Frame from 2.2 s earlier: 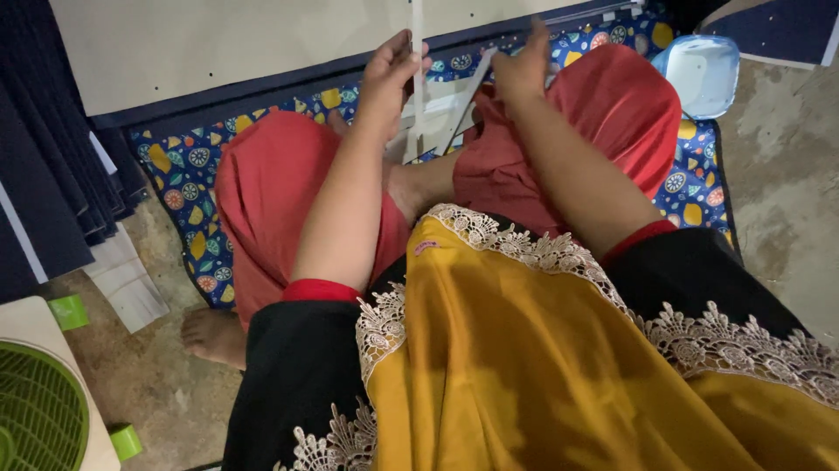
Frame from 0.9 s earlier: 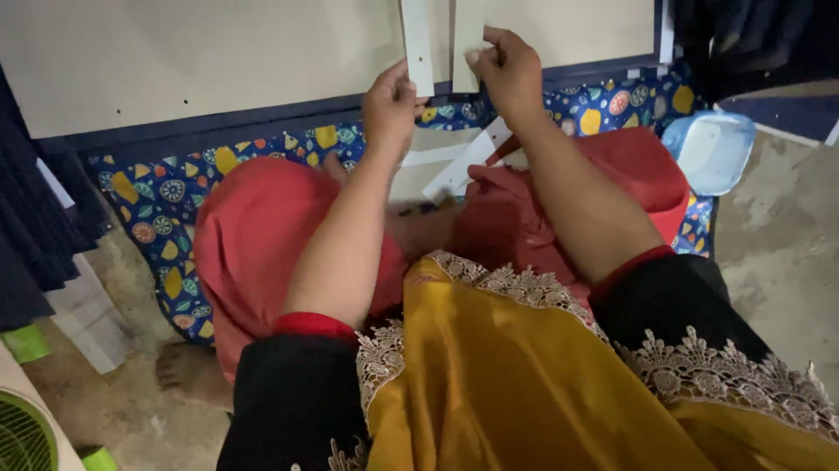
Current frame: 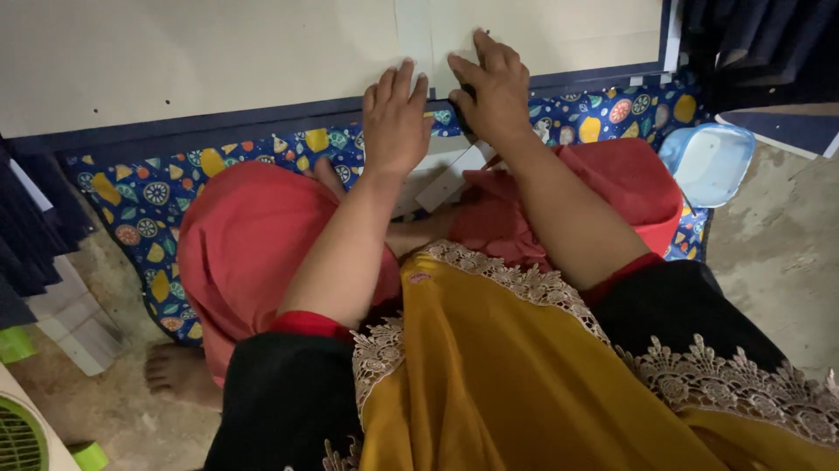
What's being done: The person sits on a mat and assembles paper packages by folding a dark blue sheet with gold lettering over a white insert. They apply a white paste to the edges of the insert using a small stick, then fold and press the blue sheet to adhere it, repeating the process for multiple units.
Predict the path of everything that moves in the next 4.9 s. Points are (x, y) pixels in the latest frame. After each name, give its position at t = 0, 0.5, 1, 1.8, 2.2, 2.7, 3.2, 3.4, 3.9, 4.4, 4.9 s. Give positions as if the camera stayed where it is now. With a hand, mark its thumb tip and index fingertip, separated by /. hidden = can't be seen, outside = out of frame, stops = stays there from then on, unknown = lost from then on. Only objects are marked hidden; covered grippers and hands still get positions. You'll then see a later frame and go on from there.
small glue stick: hidden hidden hidden (694, 195) (694, 195) (709, 182) (692, 186) (690, 187) (704, 180) (703, 170) (706, 170)
left hand: (429, 118)/(423, 77) (428, 121)/(424, 78) (430, 124)/(424, 80) (438, 144)/(444, 101) (442, 149)/(452, 106) stops
right hand: (455, 94)/(451, 58) (453, 96)/(449, 58) (453, 98)/(449, 60) (608, 76)/(623, 49) (682, 216)/(707, 194) (710, 180)/(710, 176) (673, 207)/(698, 187) (686, 195)/(698, 184) (706, 177)/(708, 173) (710, 169)/(715, 166) (716, 170)/(719, 167)

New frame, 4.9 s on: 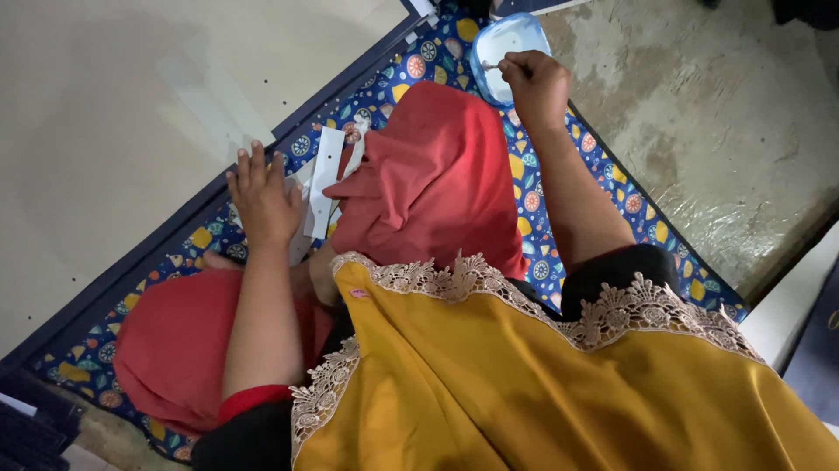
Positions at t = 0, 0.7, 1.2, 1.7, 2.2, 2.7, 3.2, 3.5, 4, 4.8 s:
small glue stick: (498, 67) (498, 59) (461, 28) (198, 29) (226, 49) (231, 61) (224, 63) (225, 73) (236, 62) (243, 97)
left hand: (295, 186)/(278, 154) (293, 183)/(275, 151) (294, 185)/(278, 148) (300, 182)/(278, 143) (276, 175)/(267, 133) (273, 168)/(269, 141) (278, 166)/(273, 140) (285, 171)/(277, 140) (283, 164)/(276, 140) (288, 165)/(278, 140)
right hand: (503, 62)/(507, 57) (517, 51)/(511, 53) (485, 24)/(491, 26) (213, 6)/(233, 7) (234, 26)/(231, 3) (234, 43)/(230, 35) (233, 52)/(227, 50) (230, 69)/(226, 66) (244, 46)/(236, 49) (248, 88)/(240, 89)

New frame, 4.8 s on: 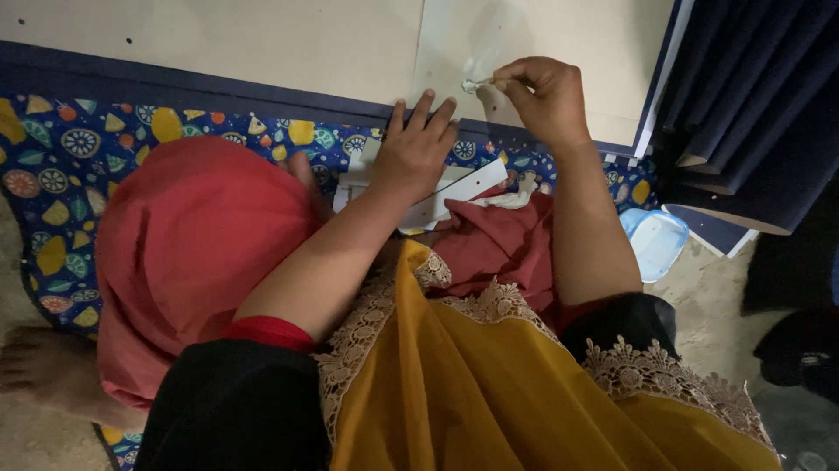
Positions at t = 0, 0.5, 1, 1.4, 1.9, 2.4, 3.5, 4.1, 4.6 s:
small glue stick: (488, 81) (495, 57) (518, 39) (495, 73) (452, 56) (437, 16) (429, 94) (428, 38) (441, 65)
left hand: (438, 150)/(454, 125) (435, 149)/(454, 126) (435, 150)/(455, 124) (435, 152)/(455, 125) (446, 154)/(461, 125) (448, 155)/(461, 131) (455, 142)/(459, 132) (453, 161)/(464, 133) (454, 162)/(470, 130)
right hand: (499, 80)/(494, 75) (513, 55)/(507, 52) (533, 44)/(531, 36) (514, 70)/(511, 62) (494, 50)/(495, 42) (480, 15)/(473, 14) (466, 93)/(457, 98) (474, 41)/(459, 40) (486, 68)/(471, 71)

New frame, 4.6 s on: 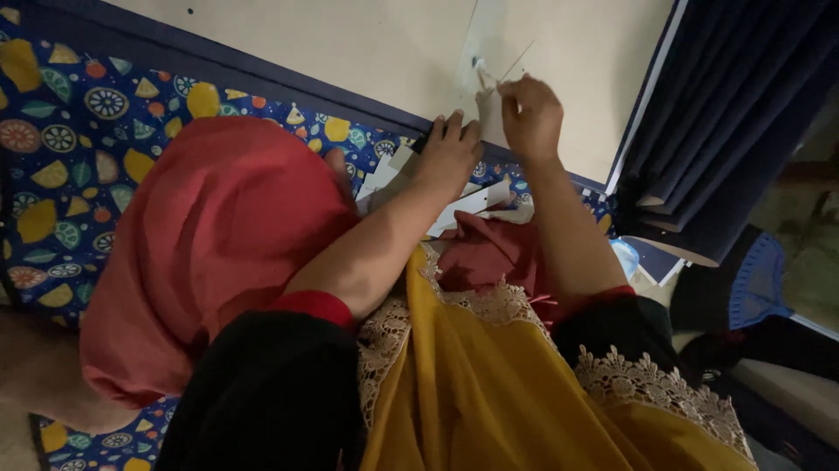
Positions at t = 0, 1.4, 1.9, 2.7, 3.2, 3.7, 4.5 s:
white paper strip with punched holes: (501, 65) (501, 65) (501, 65) (501, 65) (498, 98) (550, 95) (540, 143)
small glue stick: (490, 77) (481, 68) (495, 51) (640, 251) (614, 276) (599, 284) (599, 284)
left hand: (460, 171)/(479, 143) (459, 165)/(476, 143) (456, 164)/(470, 148) (468, 144)/(471, 139) (466, 139)/(478, 138) (499, 136)/(505, 116) (494, 152)/(504, 136)
right hand: (513, 89)/(499, 89) (499, 87)/(487, 94) (515, 66)/(502, 66) (643, 262)/(646, 257) (617, 277)/(618, 274) (729, 196)/(710, 206) (629, 179)/(627, 170)

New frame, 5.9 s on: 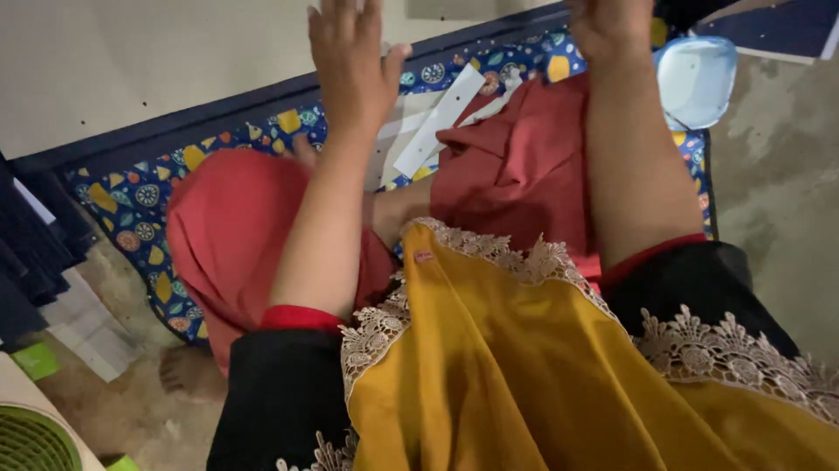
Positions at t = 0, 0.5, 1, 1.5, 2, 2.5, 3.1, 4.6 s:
white paper strip with punched holes: hidden hidden hidden hidden hidden (427, 18) (424, 25) (426, 36)
white paper strip: outside outside outside (291, 17) (301, 27) stops
left hand: (407, 46)/outside (383, 83)/(364, 38) (383, 84)/(378, 42) (351, 62)/(305, 29) (397, 82)/(355, 36) (400, 80)/(365, 25) (399, 83)/(373, 36) (400, 88)/(376, 41)

